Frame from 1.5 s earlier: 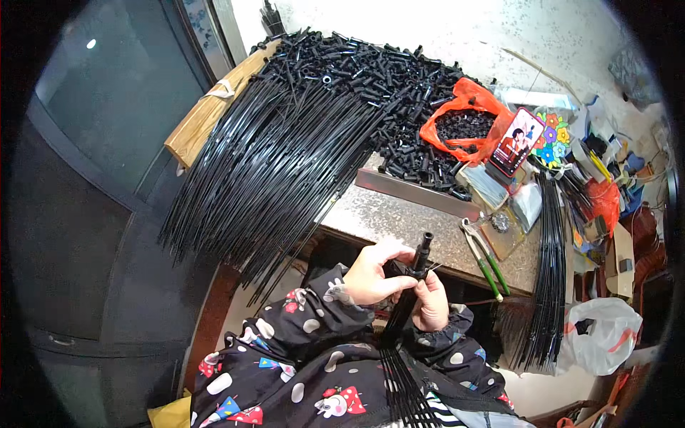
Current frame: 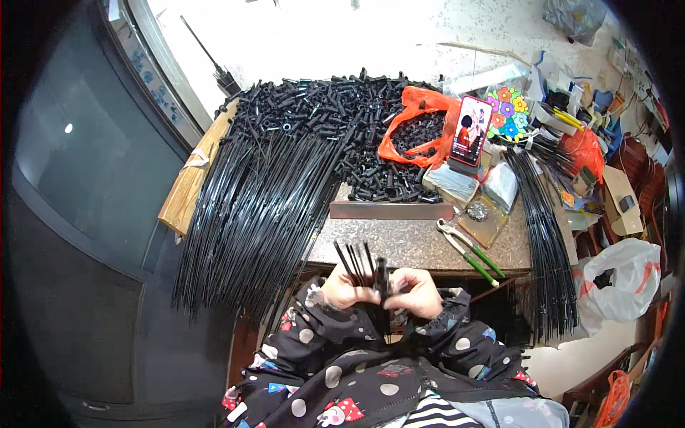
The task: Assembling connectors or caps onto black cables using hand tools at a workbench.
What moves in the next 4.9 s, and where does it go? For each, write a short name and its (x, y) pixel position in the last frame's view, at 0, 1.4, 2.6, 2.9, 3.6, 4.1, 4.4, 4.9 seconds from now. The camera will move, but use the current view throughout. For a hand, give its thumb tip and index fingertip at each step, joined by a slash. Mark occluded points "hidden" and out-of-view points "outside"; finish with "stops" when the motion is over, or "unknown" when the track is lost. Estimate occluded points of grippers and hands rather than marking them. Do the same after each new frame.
bundle of black ribs with a tubular connector: (375, 294) (348, 258) (347, 255) (311, 254) (346, 253) (350, 255) (336, 250) (329, 255)
green-handled pincers: (467, 251) (465, 245) (414, 302) (389, 303) (416, 293) (417, 290) (404, 298) (409, 288)
left hand: (383, 311)/(391, 282) (378, 267)/(371, 256) (393, 309)/(374, 221) (362, 302)/(350, 225) (393, 305)/(371, 245) (392, 307)/(370, 247) (386, 295)/(364, 244) (386, 273)/(365, 246)
right hand: (385, 302)/(393, 288) (461, 266)/(466, 251) (422, 355)/(405, 338) (420, 338)/(413, 308) (420, 322)/(416, 301) (420, 319)/(414, 293) (409, 340)/(392, 314) (400, 325)/(395, 314)

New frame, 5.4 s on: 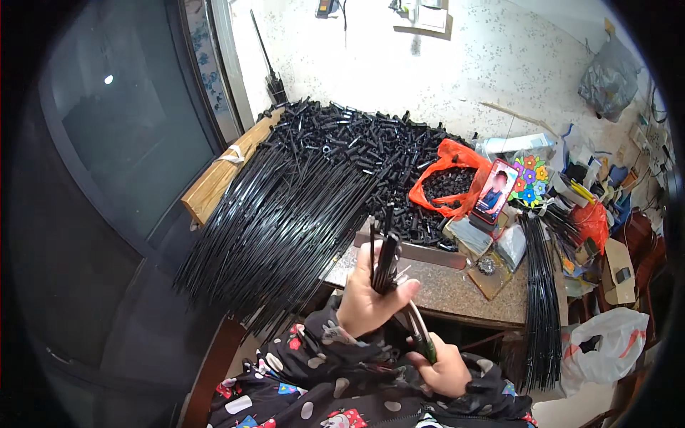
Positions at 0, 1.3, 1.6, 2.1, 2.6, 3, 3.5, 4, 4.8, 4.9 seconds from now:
bundle of black ribs with a tubular connector: (383, 273) (378, 272) (372, 261) (391, 274) (389, 268) (401, 276) (388, 263) (396, 272) (427, 299) (425, 301)
green-handled pincers: (417, 324) (412, 328) (405, 335) (426, 335) (421, 326) (424, 330) (488, 249) (464, 259) (497, 269) (497, 271)
left hand: (410, 280)/(394, 257) (403, 278)/(400, 274) (392, 264)/(392, 270) (423, 320)/(411, 275) (429, 308)/(408, 273) (438, 304)/(414, 281) (431, 287)/(414, 257) (430, 291)/(417, 266) (457, 324)/(446, 280) (457, 328)/(446, 283)
right hand: (414, 358)/(413, 344) (419, 359)/(406, 340) (426, 382)/(412, 365) (424, 368)/(418, 346) (416, 367)/(407, 342) (417, 368)/(407, 358) (481, 276)/(485, 272) (487, 272)/(486, 261) (443, 306)/(453, 298) (440, 308)/(452, 299)

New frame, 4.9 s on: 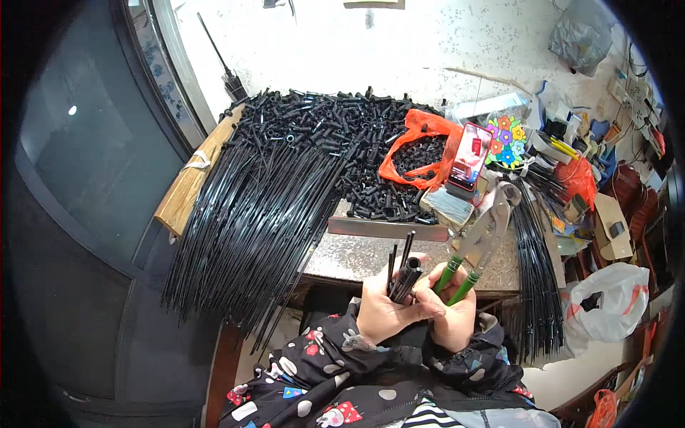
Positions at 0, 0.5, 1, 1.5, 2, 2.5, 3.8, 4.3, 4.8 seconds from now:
bundle of black ribs with a tubular connector: (402, 284) (345, 260) (367, 260) (371, 263) (354, 263) (353, 255) (435, 319) (421, 290) (440, 253)
green-handled pincers: (478, 242) (445, 261) (418, 318) (419, 312) (414, 311) (412, 296) (454, 257) stops
left hand: (440, 310)/(423, 262) (392, 282)/(377, 241) (408, 279)/(393, 265) (416, 275)/(397, 268) (406, 276)/(389, 261) (398, 273)/(386, 254) (389, 336)/(383, 346) (418, 297)/(409, 285) (383, 198)/(384, 196)
right hand: (419, 290)/(432, 279) (427, 304)/(425, 299) (430, 342)/(410, 335) (422, 337)/(412, 312) (415, 336)/(408, 301) (416, 324)/(410, 292) (510, 279)/(499, 281) (432, 286)/(432, 281) (463, 232)/(460, 231)

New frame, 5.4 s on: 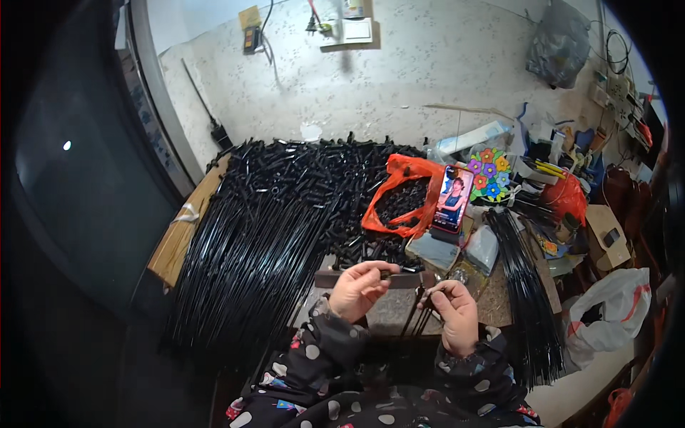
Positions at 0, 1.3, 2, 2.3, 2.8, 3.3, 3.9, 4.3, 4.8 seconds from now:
bundle of black ribs with a tubular connector: (418, 316) (383, 366) (395, 352) (386, 356) (372, 367) (349, 351) (340, 343) (339, 357) (332, 349)
green-handled pincers: (431, 313) (431, 313) (431, 313) (431, 313) (431, 313) (440, 313) (404, 345) (386, 376) (387, 374)
black plastic cap: (385, 275) (394, 345) (404, 327) (396, 341) (375, 346) (349, 337) (344, 326) (342, 344) (332, 336)
left hand: (379, 270)/(385, 264) (384, 344)/(392, 338) (399, 341)/(393, 322) (401, 348)/(395, 333) (366, 348)/(388, 343) (373, 342)/(373, 339) (328, 305)/(360, 298) (335, 326)/(367, 315) (353, 340)/(362, 318)
right hand: (434, 294)/(433, 289) (405, 340)/(400, 325) (409, 332)/(410, 317) (399, 350)/(401, 337) (396, 354)/(409, 338) (440, 336)/(443, 326) (434, 370)/(437, 360) (417, 392)/(407, 382) (403, 405)/(396, 387)

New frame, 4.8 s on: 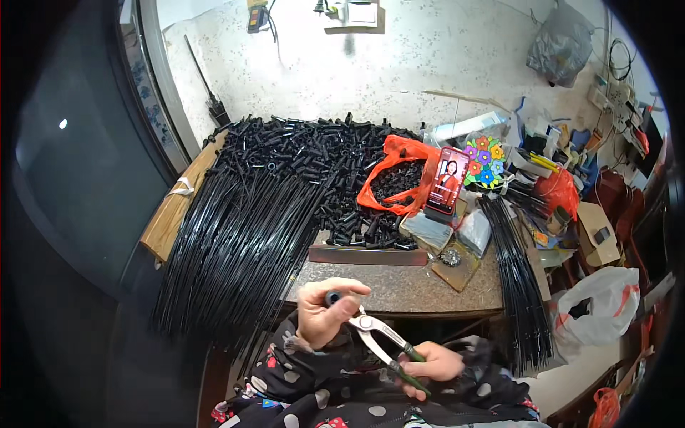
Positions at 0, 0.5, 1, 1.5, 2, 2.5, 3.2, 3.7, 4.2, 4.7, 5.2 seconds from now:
bundle of black ribs with a tubular connector: (334, 312) (346, 309) (353, 308) (364, 311) (349, 312) (354, 307) (379, 316) (383, 329) (389, 322) (387, 321) (378, 326)
green-handled pincers: (385, 346) (395, 345) (393, 336) (397, 340) (451, 239) (428, 257) (466, 245) (452, 275) (466, 299) (426, 335) (451, 276)
black plastic cap: (334, 299) (339, 298) (346, 296) (362, 297) (356, 295) (358, 291) (380, 304) (380, 317) (384, 311) (384, 312) (375, 315)
left hand: (356, 302)/(364, 283) (379, 336)/(365, 285) (389, 320)/(372, 283) (398, 303)/(390, 290) (393, 298)/(379, 270) (393, 296)/(380, 270) (414, 315)/(402, 280) (415, 328)/(394, 283) (412, 321)/(394, 277) (408, 321)/(397, 282) (406, 333)/(403, 289)
right hand: (400, 379)/(393, 361) (422, 387)/(399, 387) (400, 370)/(388, 344) (392, 373)/(385, 363) (458, 262)/(461, 253) (454, 265)/(451, 257) (423, 281)/(431, 280) (397, 322)/(407, 313) (399, 319)/(409, 312) (392, 327)/(401, 313) (397, 308)/(406, 300)

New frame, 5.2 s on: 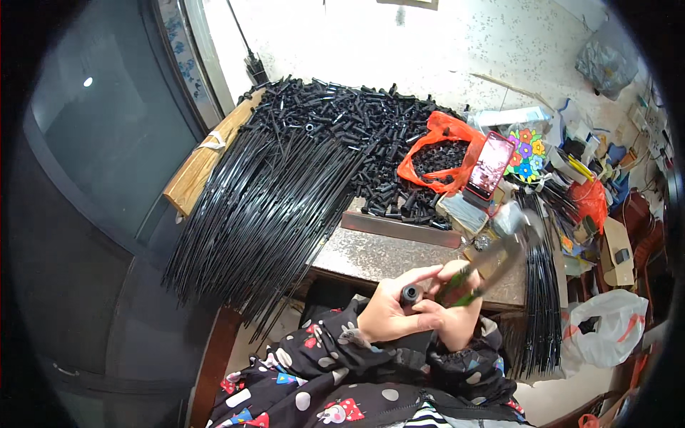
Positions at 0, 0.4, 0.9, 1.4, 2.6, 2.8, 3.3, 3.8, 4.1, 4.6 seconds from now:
bundle of black ribs with a tubular connector: (407, 305) (374, 276) (387, 285) (377, 290) (512, 333) (541, 295) (555, 269) stops
green-handled pincers: (490, 263) (422, 321) (427, 316) (420, 323) (439, 274) (439, 274) (439, 274) (439, 274) (433, 267) (437, 266)
black plastic cap: (410, 293) (374, 262) (388, 274) (374, 277) hidden hidden hidden hidden hidden hidden
small bunch of thin black ribs: hidden hidden hidden hidden hidden hidden (262, 199) (251, 200) (250, 195) (308, 59)
left hand: (439, 316)/(441, 269) (417, 290)/(410, 239) (421, 282)/(414, 265) (417, 284)/(406, 253) (378, 219)/(388, 185) (333, 220)/(332, 220) (274, 213)/(266, 205) (261, 210)/(252, 208) (256, 207)/(246, 212) (319, 96)/(318, 110)
right hand: (432, 288)/(443, 281) (430, 350)/(422, 328) (433, 352)/(427, 329) (417, 346)/(414, 311) (501, 291)/(507, 262) (585, 264)/(594, 244) (559, 274)/(564, 275) (503, 267)/(508, 255) (433, 286)/(433, 273) (437, 286)/(433, 271)

